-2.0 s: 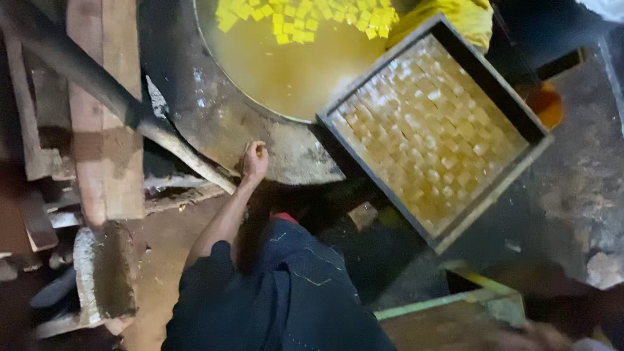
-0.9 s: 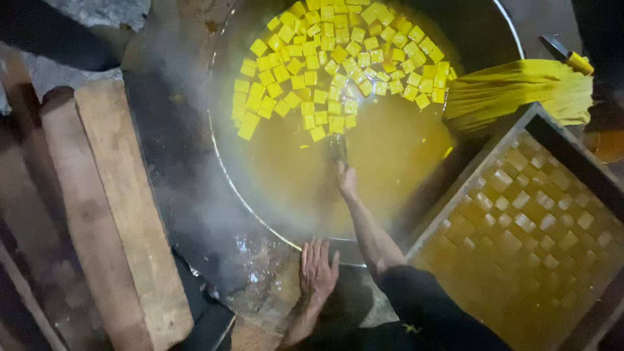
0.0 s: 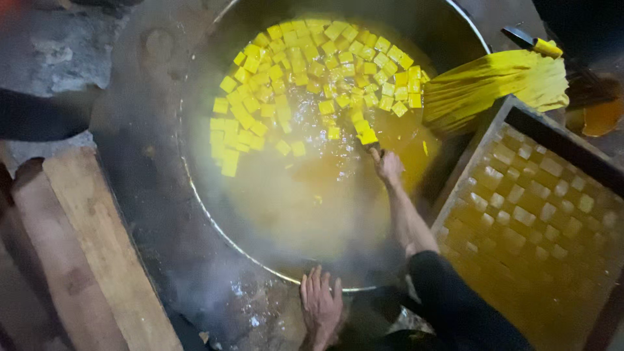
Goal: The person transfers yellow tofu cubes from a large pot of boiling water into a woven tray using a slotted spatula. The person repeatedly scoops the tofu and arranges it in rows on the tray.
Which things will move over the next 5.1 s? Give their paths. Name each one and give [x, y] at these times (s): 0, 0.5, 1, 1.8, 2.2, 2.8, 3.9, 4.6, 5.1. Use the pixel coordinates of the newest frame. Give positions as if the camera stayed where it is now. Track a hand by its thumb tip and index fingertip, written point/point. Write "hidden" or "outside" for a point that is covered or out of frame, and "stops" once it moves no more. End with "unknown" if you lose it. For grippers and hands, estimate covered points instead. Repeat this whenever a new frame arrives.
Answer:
black slotted spatula: [363, 132] [316, 102] [432, 202] [462, 286] [495, 273] [510, 273] [511, 269] [514, 272] [517, 274]
yellow tofu cube: hidden hidden [405, 148] [408, 271] [419, 265] stops
yellow tofu cube: hidden hidden [447, 223] [467, 303] stops
left hand: [337, 280]/[325, 274] [334, 276]/[322, 269] [328, 277]/[319, 265] [362, 310]/[359, 303] [448, 283]/[449, 266] [425, 270]/[422, 259] [434, 266]/[431, 253] [442, 261]/[447, 239] [442, 285]/[461, 268]
right hand: [366, 145]/[377, 153] [327, 129]/[326, 135] [463, 249]/[458, 250] [498, 325]/[505, 318] [517, 320]/[524, 309] [523, 318]/[525, 309] [525, 318]/[531, 308] [527, 321]/[531, 311] [530, 323]/[532, 313]

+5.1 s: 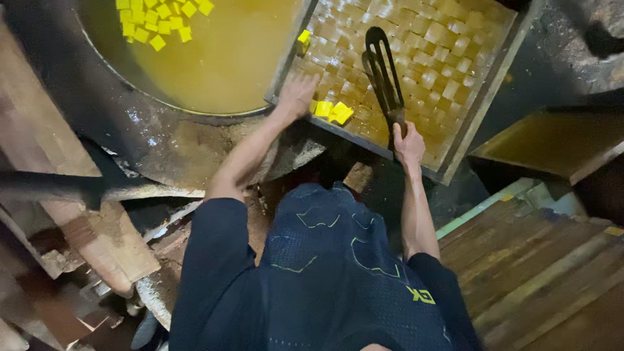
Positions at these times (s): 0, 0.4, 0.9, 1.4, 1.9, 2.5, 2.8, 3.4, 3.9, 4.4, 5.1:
black slotted spatula: [387, 81] [386, 80] [387, 81] [390, 81] [386, 76] [389, 83] [389, 83] [389, 83] [388, 84] outside outside
left hand: [310, 90]/[321, 69] [347, 107]/[347, 96] [310, 42]/[315, 27] [318, 50]/[321, 44] [279, 85]/[283, 61] [233, 161]/[231, 157] [227, 149]/[225, 144] [212, 157]/[211, 153] [210, 131]/[207, 124] [225, 97]/[217, 83] [244, 111]/[230, 96]
right hand: [394, 118]/[403, 116] [392, 116]/[403, 114] [394, 119]/[403, 118] [395, 120]/[405, 119] [382, 111]/[392, 101] [339, 108]/[349, 95] [332, 107]/[336, 100] [319, 87]/[319, 76] [390, 116]/[404, 114] [236, 34]/[248, 44] outside

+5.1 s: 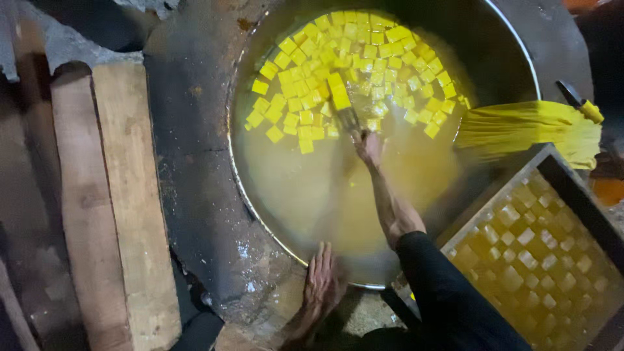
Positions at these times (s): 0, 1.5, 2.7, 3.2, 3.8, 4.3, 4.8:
black slotted spatula: [346, 111] [502, 145] outside outside [384, 188] [381, 134] [388, 146]
left hand: [345, 277]/[333, 249] [339, 268]/[326, 250] [440, 341]/[440, 330] outside [346, 276]/[338, 254] [344, 282]/[335, 264] [345, 285]/[336, 270]
right hand: [355, 117]/[357, 121] [483, 186]/[478, 187] outside outside [393, 211]/[385, 224] [379, 138]/[379, 145] [388, 160]/[383, 171]

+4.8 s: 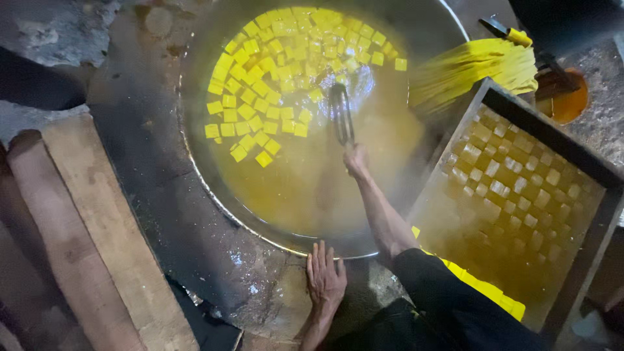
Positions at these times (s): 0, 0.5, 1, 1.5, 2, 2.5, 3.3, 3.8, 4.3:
black slotted spatula: [342, 120] [343, 76] [476, 230] outside outside [565, 330] [545, 268] [322, 169] [282, 105]
yellow tofu cube: hidden [345, 46] [474, 190] [528, 322] stops
left hand: [340, 260]/[329, 249] [338, 260]/[326, 247] [321, 265]/[315, 254] [449, 276]/[454, 266] [525, 342]/[527, 332] [341, 263]/[333, 255] [328, 243]/[315, 230] [333, 239]/[310, 223] [334, 246]/[313, 230]
right hand: [344, 133]/[344, 145] [342, 102]/[337, 114] [479, 283]/[477, 278] outside outside outside [549, 327]/[553, 321] [332, 180]/[340, 189] [291, 122]/[294, 129]

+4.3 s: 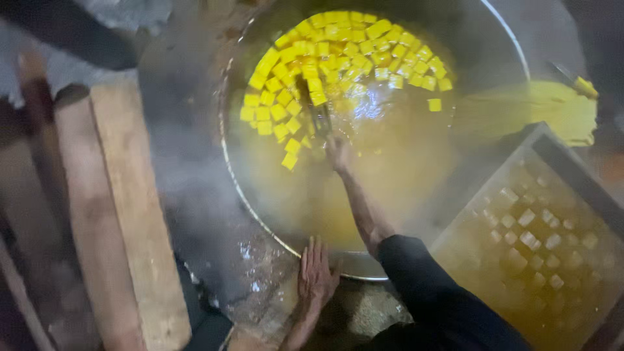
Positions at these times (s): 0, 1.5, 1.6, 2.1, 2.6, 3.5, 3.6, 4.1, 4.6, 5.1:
black slotted spatula: [318, 109] [501, 170] [505, 217] [467, 287] [492, 296] [491, 298] [500, 300] [513, 328] [513, 318] [450, 206]
yellow tofu cube: hidden [518, 120] [505, 169] [430, 252] [436, 260] stops
left hand: [341, 260]/[323, 240] [328, 256]/[311, 235] [320, 258]/[304, 241] [349, 293]/[344, 286] [436, 269]/[445, 254] [421, 265]/[423, 254] [423, 275]/[424, 265] [471, 309]/[466, 279] [398, 271]/[395, 261] [347, 259]/[338, 239]
right hand: [323, 129]/[324, 135] [493, 220]/[483, 220] [508, 269]/[500, 268] [489, 326]/[501, 326] [507, 337]/[519, 335] [499, 345]/[510, 346] [507, 348]/[518, 346] outside outside [453, 259]/[445, 257]

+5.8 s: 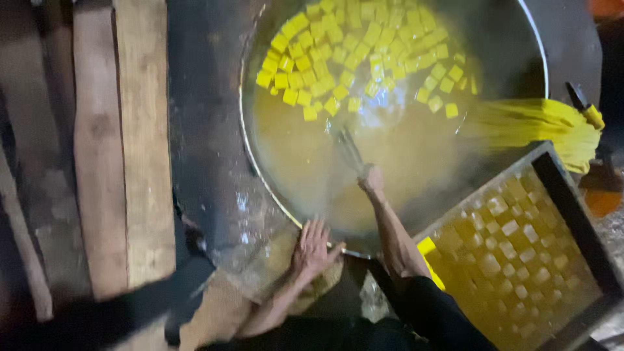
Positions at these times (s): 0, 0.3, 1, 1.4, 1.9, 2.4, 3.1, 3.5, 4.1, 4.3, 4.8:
black slotted spatula: [352, 154] [327, 86] [464, 293] [469, 342] outside [504, 342] [339, 165] [317, 109] [388, 99] [367, 76] [362, 117]
left hand: [341, 244]/[325, 224] [326, 237]/[322, 215] [325, 246]/[318, 237] [348, 271]/[345, 266] [423, 310]/[425, 298] [400, 273]/[400, 255] [325, 228]/[312, 211] [323, 235]/[316, 222] [330, 240]/[319, 220] [322, 238]/[315, 221] [307, 234]/[301, 225]
right hand: [353, 156]/[362, 165] [330, 103]/[333, 112] [474, 343]/[479, 342] outside outside outside [344, 175]/[354, 181] [318, 124]/[322, 136] [390, 105]/[401, 117] [374, 86]/[382, 97] [376, 163]/[370, 166]

